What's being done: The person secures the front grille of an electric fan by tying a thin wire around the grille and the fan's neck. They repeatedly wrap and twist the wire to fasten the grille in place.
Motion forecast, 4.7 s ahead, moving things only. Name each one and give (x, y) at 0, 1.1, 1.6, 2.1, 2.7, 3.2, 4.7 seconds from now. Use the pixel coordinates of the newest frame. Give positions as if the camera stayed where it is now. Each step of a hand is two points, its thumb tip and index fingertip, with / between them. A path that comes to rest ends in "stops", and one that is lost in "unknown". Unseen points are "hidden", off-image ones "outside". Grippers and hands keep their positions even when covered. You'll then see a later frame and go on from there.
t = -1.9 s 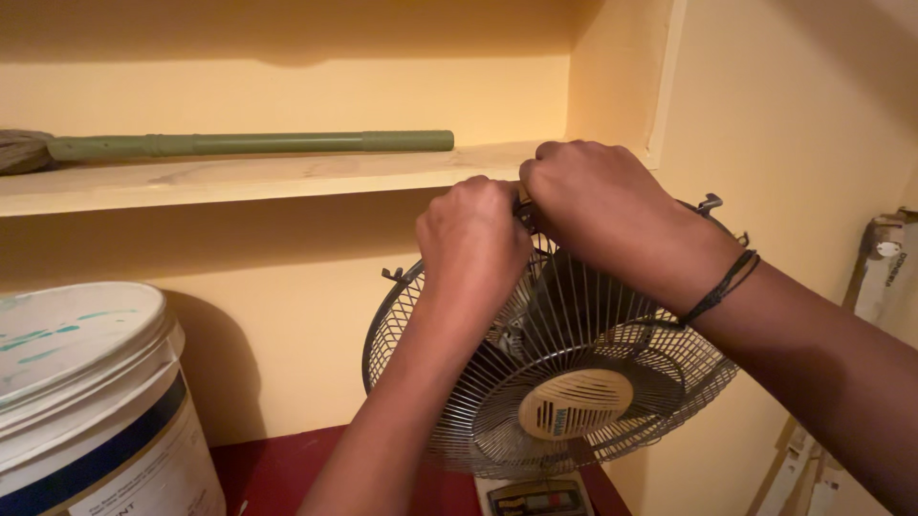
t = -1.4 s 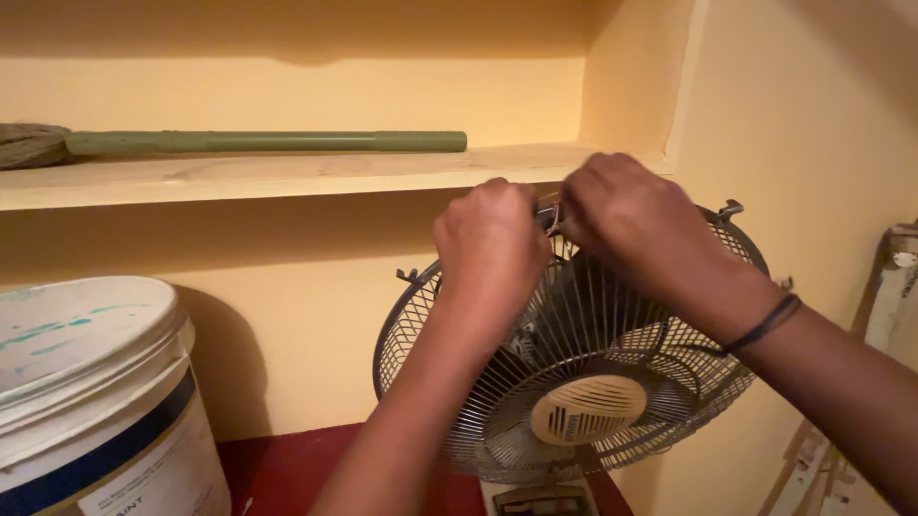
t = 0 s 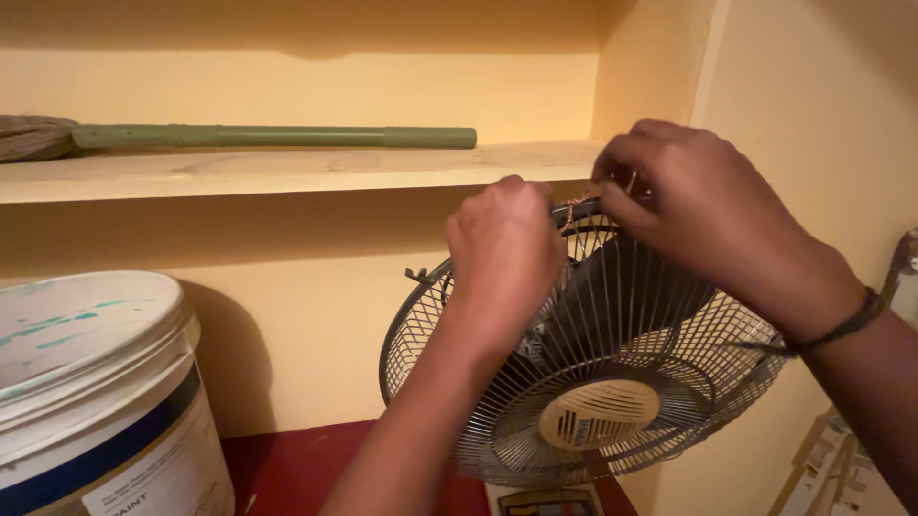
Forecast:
right hand: (600, 197)/(608, 184) (581, 204)/(596, 195) (589, 203)/(598, 179) (583, 181)/(585, 166) (590, 162)/(589, 172) (583, 168)/(565, 173) (623, 175)/(614, 180)

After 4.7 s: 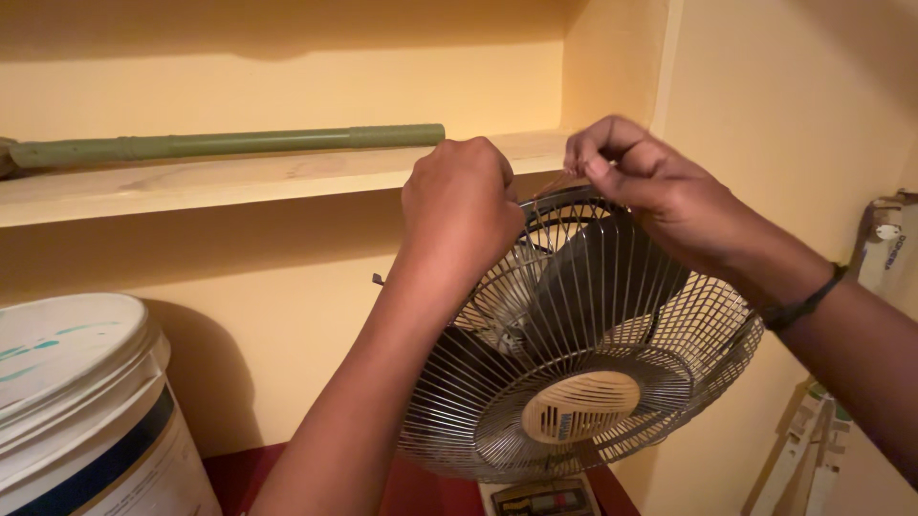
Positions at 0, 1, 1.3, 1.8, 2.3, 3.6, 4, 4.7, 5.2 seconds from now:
thin copper-colored wire: (552, 186) (538, 238) (535, 226) (535, 228) (533, 211) (528, 224) (528, 225) (532, 196) (534, 192)
left hand: (501, 202)/(500, 199) (508, 206)/(500, 198) (531, 211)/(502, 202) (507, 209)/(507, 197) (506, 210)/(505, 197) (517, 214)/(503, 207) (513, 208)/(505, 201) (508, 208)/(505, 201) (501, 209)/(503, 203)
right hand: (590, 163)/(582, 168) (552, 204)/(580, 198) (536, 216)/(573, 199) (546, 194)/(557, 186) (545, 210)/(541, 176) (566, 230)/(542, 222) (555, 228)/(533, 215) (541, 176)/(540, 175) (559, 167)/(532, 162)

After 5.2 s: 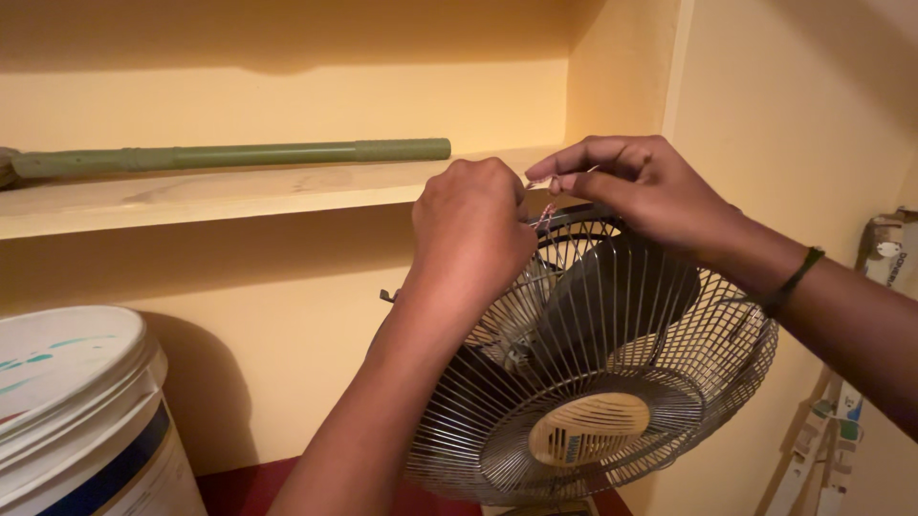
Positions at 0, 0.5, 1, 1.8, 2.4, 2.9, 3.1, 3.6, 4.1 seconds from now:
thin copper-colored wire: (545, 205) (557, 217) (536, 212) (543, 234) (548, 213) (549, 239) (540, 244) (547, 191) (548, 196)
left hand: (512, 222)/(514, 215) (514, 222)/(511, 219) (512, 223)/(511, 219) (521, 227)/(511, 217) (516, 228)/(513, 215) (509, 222)/(511, 214) (510, 220)/(510, 214) (511, 219)/(509, 219) (555, 211)/(523, 227)
right hand: (570, 181)/(543, 175) (582, 222)/(562, 210) (566, 189)/(550, 191) (563, 226)/(548, 218) (566, 183)/(552, 187) (582, 240)/(567, 236) (583, 245)/(560, 237) (554, 170)/(542, 169) (545, 164)/(535, 164)

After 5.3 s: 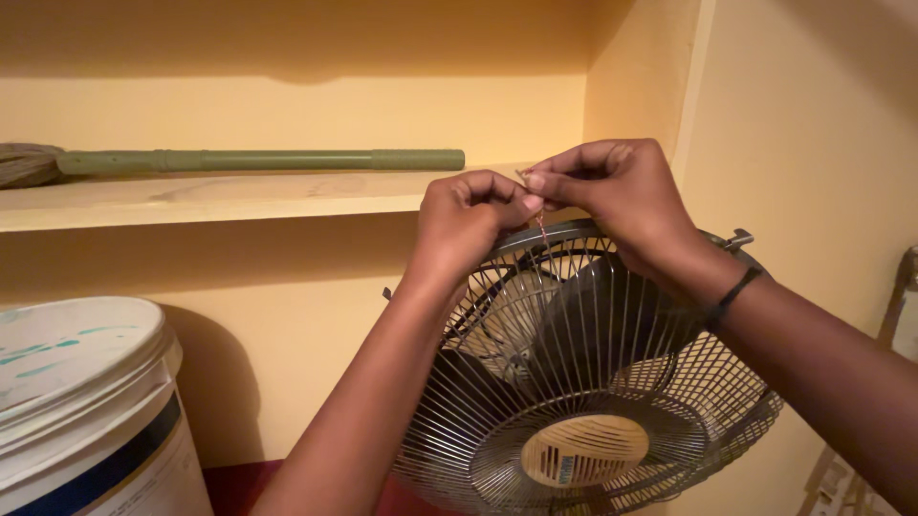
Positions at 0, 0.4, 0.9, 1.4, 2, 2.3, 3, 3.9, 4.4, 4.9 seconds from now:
thin copper-colored wire: (536, 209) (543, 213) (543, 206) (534, 206) (523, 220) (511, 202) (564, 232) (570, 225) (562, 247) (563, 299)
left hand: (537, 201)/(530, 204) (533, 186)/(529, 193) (530, 176)/(529, 185) (533, 171)/(526, 180) (519, 196)/(510, 217) (508, 206)/(497, 215) (531, 237)/(528, 219) (529, 234)/(526, 222) stops
right hand: (543, 179)/(538, 174) (574, 200)/(568, 161) (584, 190)/(578, 180) (544, 222)/(562, 205) (548, 234)/(553, 218) (570, 232)/(566, 199) (612, 206)/(607, 215) (613, 202)/(614, 183) (588, 303)/(562, 284) (562, 235)/(575, 214)

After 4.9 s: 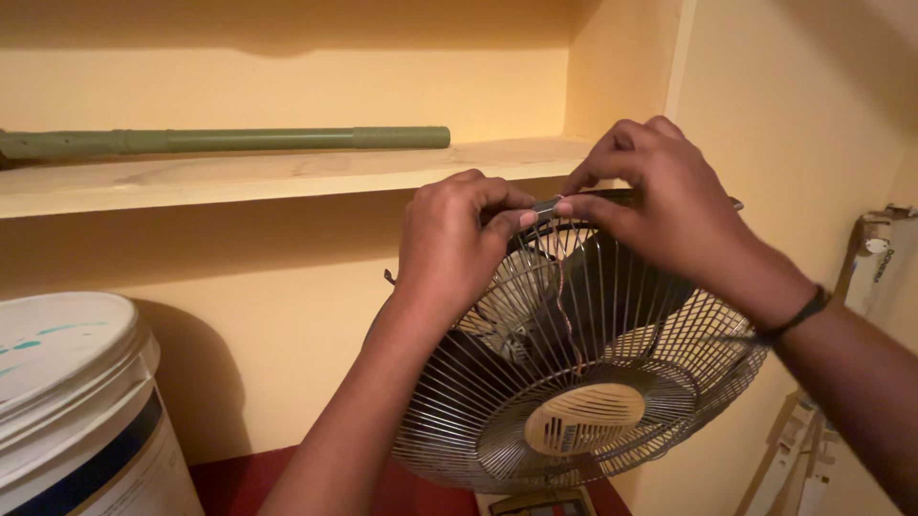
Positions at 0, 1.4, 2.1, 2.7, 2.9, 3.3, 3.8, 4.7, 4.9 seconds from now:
thin copper-colored wire: (562, 280) (559, 274) (565, 463) outside outside outside outside outside outside
left hand: (529, 216)/(523, 206) (528, 215)/(521, 208) (529, 219)/(524, 192) outside/(569, 496) outside outside outside outside/(177, 493) (207, 501)/(221, 470)
right hand: (561, 213)/(573, 192) (602, 194)/(613, 195) (576, 476)/(575, 473) outside outside outside outside outside outside

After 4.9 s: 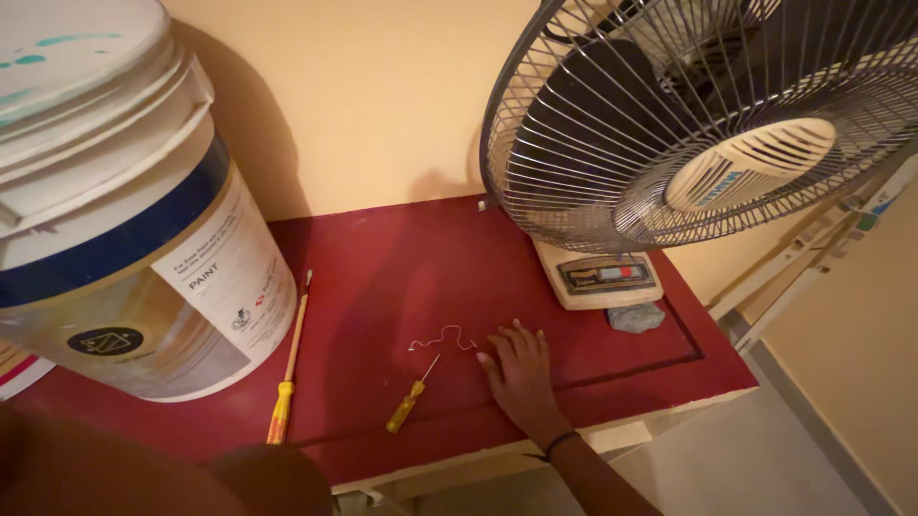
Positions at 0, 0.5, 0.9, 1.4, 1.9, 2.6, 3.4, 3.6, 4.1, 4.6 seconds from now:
left hand: (400, 237)/(400, 211) (416, 215)/(418, 190) (437, 204)/(441, 183) (589, 214)/(594, 194) (779, 236)/(757, 208) (746, 252)/(677, 168) (646, 55)/outside outside outside outside
right hand: (482, 356)/(492, 336) (488, 357)/(498, 338) (489, 357)/(496, 339) (577, 351)/(576, 331) (888, 170)/outside outside outside outside outside outside

